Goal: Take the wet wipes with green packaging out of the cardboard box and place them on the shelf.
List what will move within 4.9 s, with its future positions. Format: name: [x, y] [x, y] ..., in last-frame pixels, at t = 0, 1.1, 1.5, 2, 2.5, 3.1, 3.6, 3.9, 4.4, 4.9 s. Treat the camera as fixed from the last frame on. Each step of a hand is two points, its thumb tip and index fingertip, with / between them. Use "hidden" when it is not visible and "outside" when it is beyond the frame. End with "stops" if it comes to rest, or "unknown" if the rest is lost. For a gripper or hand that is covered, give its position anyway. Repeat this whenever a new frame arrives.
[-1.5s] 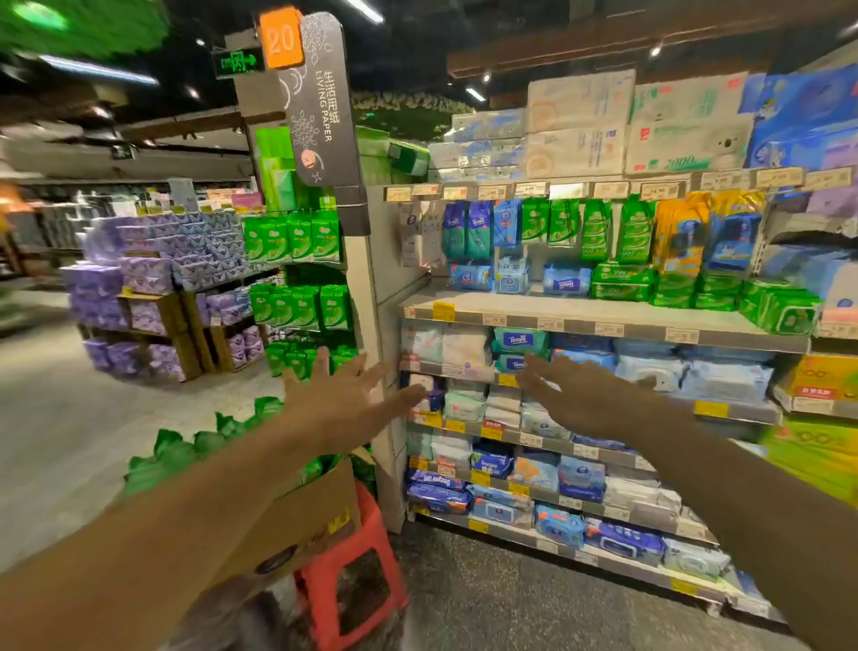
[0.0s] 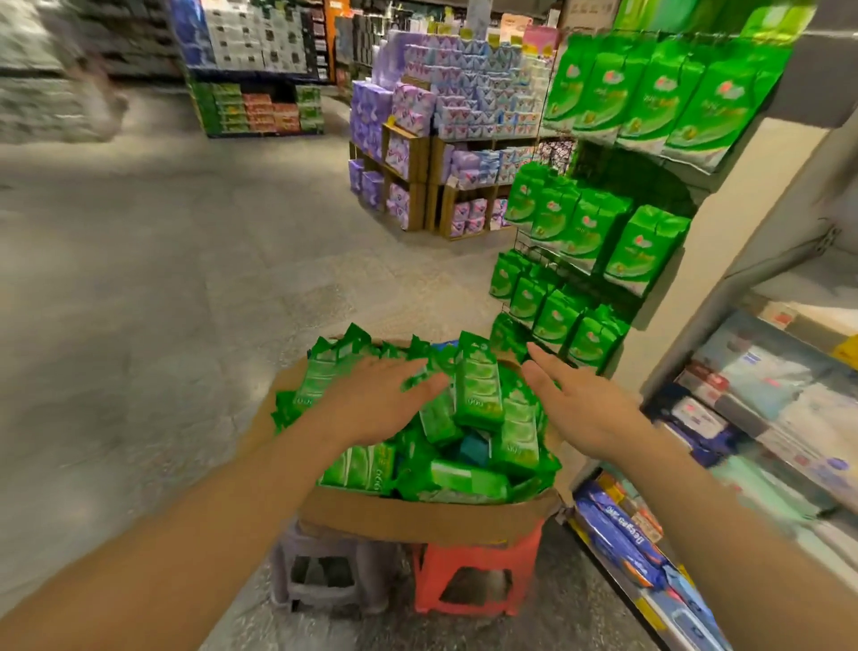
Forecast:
green wet wipes pack: [453, 482] [448, 486] [456, 461] [456, 395] [415, 397] [401, 419] [414, 431] [421, 449] hidden hidden
green wet wipes pack: [479, 385] [479, 385] [479, 385] [479, 385] [476, 385] [476, 391] [430, 371] [409, 379] [376, 429] [386, 432]
left hand: [445, 376]/[424, 356] [429, 488]/[430, 457] [457, 444]/[450, 418] [455, 380]/[450, 378] [424, 386]/[416, 386] [408, 399]/[391, 394] [416, 371]/[407, 387] [422, 362]/[405, 378] [382, 406]/[373, 407] [376, 402]/[385, 402]
right hand: [529, 359]/[530, 337] [437, 472]/[446, 437] [461, 469]/[460, 446] [463, 359]/[458, 360] [468, 363]/[491, 371] [450, 387]/[502, 388] [427, 384]/[452, 341] [403, 391]/[433, 336] [413, 417]/[448, 400] [424, 431]/[443, 429]

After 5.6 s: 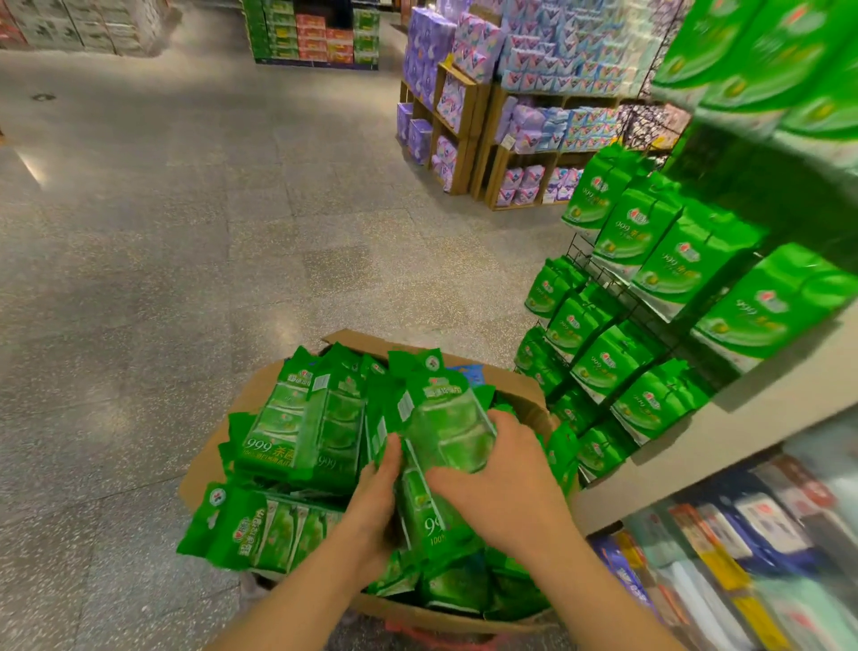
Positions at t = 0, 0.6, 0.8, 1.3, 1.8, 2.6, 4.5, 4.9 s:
green wet wipes pack: hidden [431, 577] [428, 584] [396, 570] [454, 592] outside hidden hidden
green wet wipes pack: [422, 507] [402, 514] [425, 571] [397, 558] [430, 520] outside hidden hidden
green wet wipes pack: [449, 432] [448, 469] [431, 468] [399, 450] [481, 484] outside hidden hidden
green wet wipes pack: [527, 490] [527, 490] [525, 486] [510, 480] [548, 448] outside hidden hidden
left hand: [400, 432]/[408, 452] [392, 436]/[447, 450] [376, 438]/[443, 456] [353, 421]/[414, 436] [449, 430]/[501, 468] outside unknown
right hand: [426, 472]/[472, 423] [527, 486]/[541, 489] [487, 521]/[525, 515] [489, 477]/[491, 483] [536, 460]/[565, 456] outside unknown

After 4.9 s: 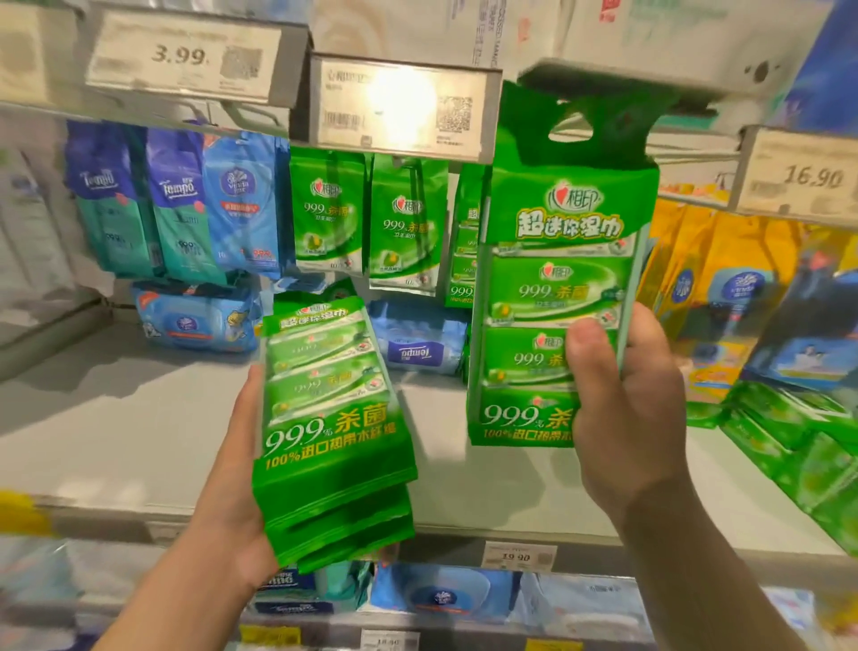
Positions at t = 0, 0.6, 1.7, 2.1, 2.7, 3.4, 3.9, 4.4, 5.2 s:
green wet wipes pack: hidden [344, 534] [334, 526] [328, 534] [335, 551] [401, 579] [431, 587] [436, 589] [420, 570]
green wet wipes pack: hidden [342, 509] [334, 502] [327, 507] [335, 524] [396, 491] [442, 470] [449, 473] [431, 461]
green wet wipes pack: hidden [341, 396] [324, 386] [312, 394] [315, 412] [451, 442] [678, 411] [750, 351] [682, 329]
green wet wipes pack: [563, 275] [531, 301] [485, 247] stops
right hand: [570, 319]/[564, 308] [552, 321]/[541, 319] [495, 286]/[498, 305] [490, 286]/[490, 309] [430, 341]/[424, 397] [483, 432]/[462, 452] [681, 438]/[678, 410] [740, 398]/[731, 381] [660, 402]/[618, 406]

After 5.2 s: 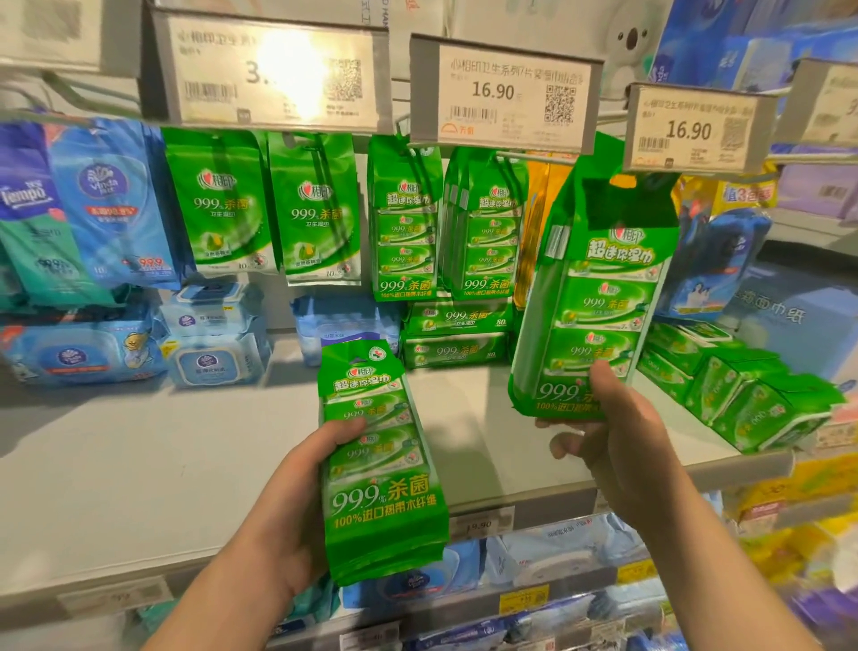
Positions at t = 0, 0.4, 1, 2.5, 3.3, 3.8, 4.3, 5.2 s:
green wet wipes pack: [386, 565] [377, 556] [357, 541] [370, 552] [371, 469] [359, 460] [340, 459] [323, 460]
green wet wipes pack: [381, 454] [366, 446] [346, 434] [361, 438] [458, 438] [502, 335] [507, 286] [464, 279]
green wet wipes pack: [597, 285] [557, 264] [514, 238] [507, 225] stops
left hand: [374, 429]/[401, 433] [357, 413]/[390, 424] [326, 394]/[369, 408] [311, 395]/[374, 413] [388, 451]/[391, 436] [368, 442]/[371, 422] [349, 444]/[351, 424] [332, 447]/[333, 429]
right hand: [586, 355]/[551, 365] [563, 322]/[536, 344] [529, 275]/[531, 304] [414, 403]/[398, 466] [478, 435]/[465, 462] [532, 378]/[522, 365] [535, 333]/[520, 313] [450, 366]/[458, 356]

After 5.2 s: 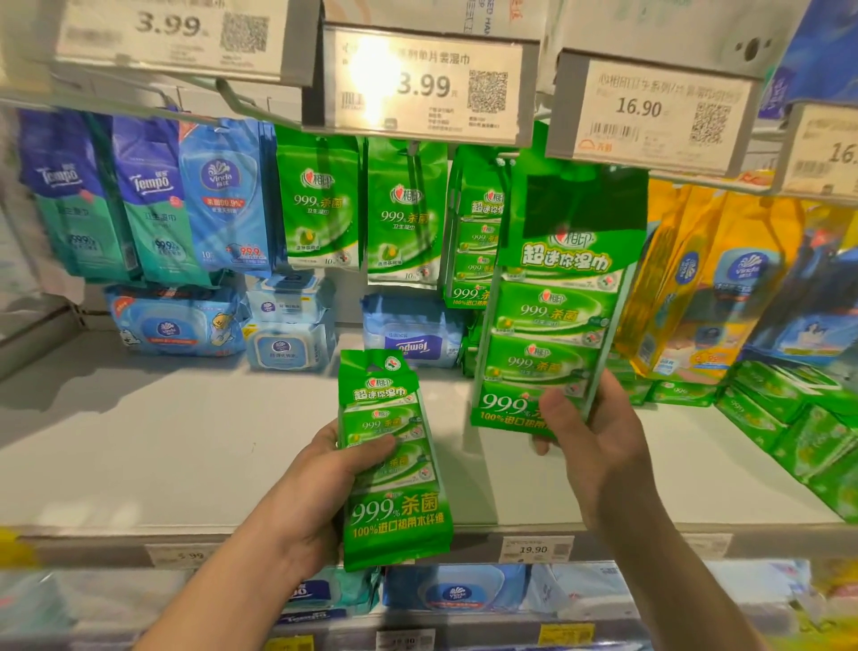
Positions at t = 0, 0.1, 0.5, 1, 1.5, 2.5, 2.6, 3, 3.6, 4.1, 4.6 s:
green wet wipes pack: [390, 459] [388, 461] [373, 461] [379, 461] [418, 455] [705, 359] [735, 345] [755, 319] [697, 305] [630, 272] [622, 262]
green wet wipes pack: [556, 295] [555, 290] [522, 269] [504, 244] stops
left hand: [402, 448]/[401, 429] [398, 451]/[401, 433] [385, 452]/[385, 429] [392, 453]/[386, 425] [426, 450]/[423, 413] [651, 448]/[655, 400] [670, 441]/[676, 385] [692, 403]/[701, 357] [635, 413]/[645, 389] [605, 339]/[600, 357] [572, 374]/[541, 362]
right hand: [537, 384]/[541, 373] [545, 373]/[540, 370] [529, 327]/[523, 340] [515, 289]/[516, 312] [534, 383]/[529, 396] [724, 446]/[670, 399] [724, 433]/[686, 394] [734, 400]/[707, 395] [686, 397]/[639, 413] [631, 330]/[615, 344] [588, 377]/[570, 393]

